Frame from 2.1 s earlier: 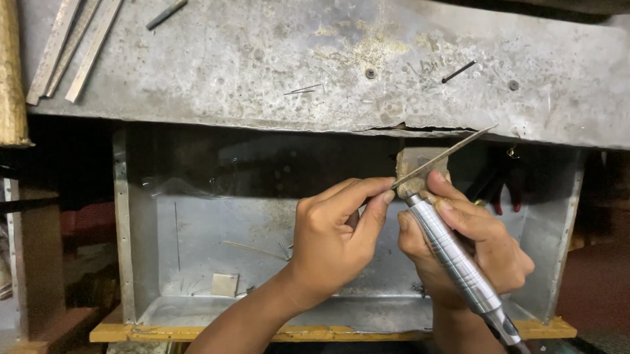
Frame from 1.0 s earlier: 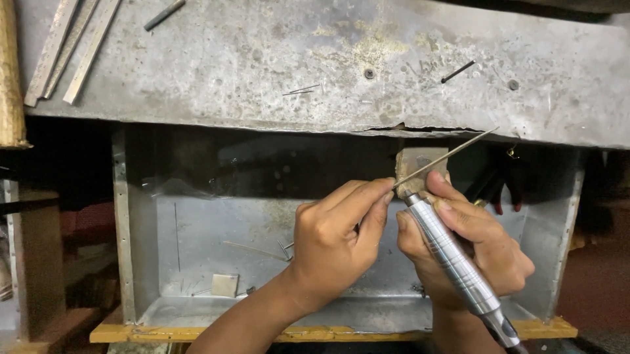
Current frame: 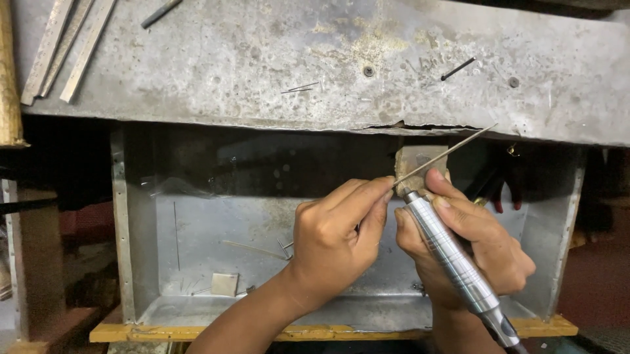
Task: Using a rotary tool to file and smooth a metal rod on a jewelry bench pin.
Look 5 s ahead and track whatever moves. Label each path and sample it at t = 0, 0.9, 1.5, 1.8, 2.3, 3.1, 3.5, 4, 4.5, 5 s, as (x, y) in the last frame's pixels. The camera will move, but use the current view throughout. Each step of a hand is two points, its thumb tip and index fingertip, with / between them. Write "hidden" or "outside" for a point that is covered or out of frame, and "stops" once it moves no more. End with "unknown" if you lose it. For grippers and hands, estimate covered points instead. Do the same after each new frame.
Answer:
thin flat metal rod: (429, 162) (430, 165) (426, 167) (425, 167) (425, 167) (426, 168) (425, 169) (422, 171) stops
left hand: (383, 194)/(393, 182) (383, 193)/(392, 184) (376, 198)/(392, 181) (376, 197)/(393, 180) (373, 196)/(393, 181) (373, 196)/(393, 181) (370, 196)/(393, 184) (377, 198)/(392, 185) (386, 197)/(394, 187) (385, 195)/(393, 186)

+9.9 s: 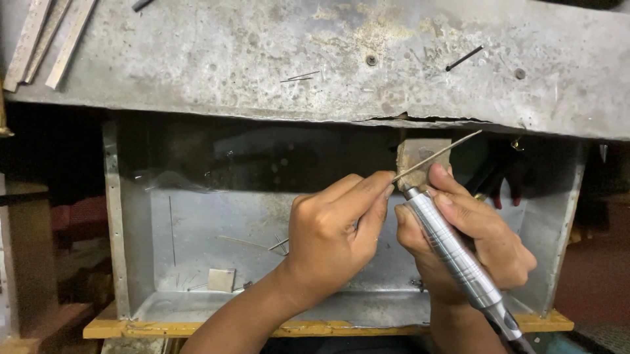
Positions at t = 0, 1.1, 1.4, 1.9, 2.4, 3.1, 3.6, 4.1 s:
left hand: (383, 188)/(393, 180) (381, 188)/(393, 179) (382, 189)/(394, 179) (380, 188)/(394, 180) (380, 188)/(395, 180) (369, 193)/(393, 174) stops

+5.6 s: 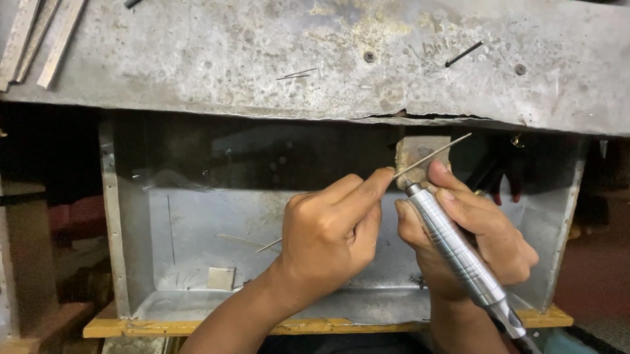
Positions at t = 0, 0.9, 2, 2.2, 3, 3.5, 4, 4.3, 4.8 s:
left hand: (364, 194)/(392, 172) (382, 188)/(391, 170) (372, 187)/(392, 174) (371, 190)/(391, 173) (373, 188)/(392, 173) (365, 193)/(390, 174) (367, 193)/(392, 172) (369, 195)/(393, 171) (364, 196)/(393, 172)

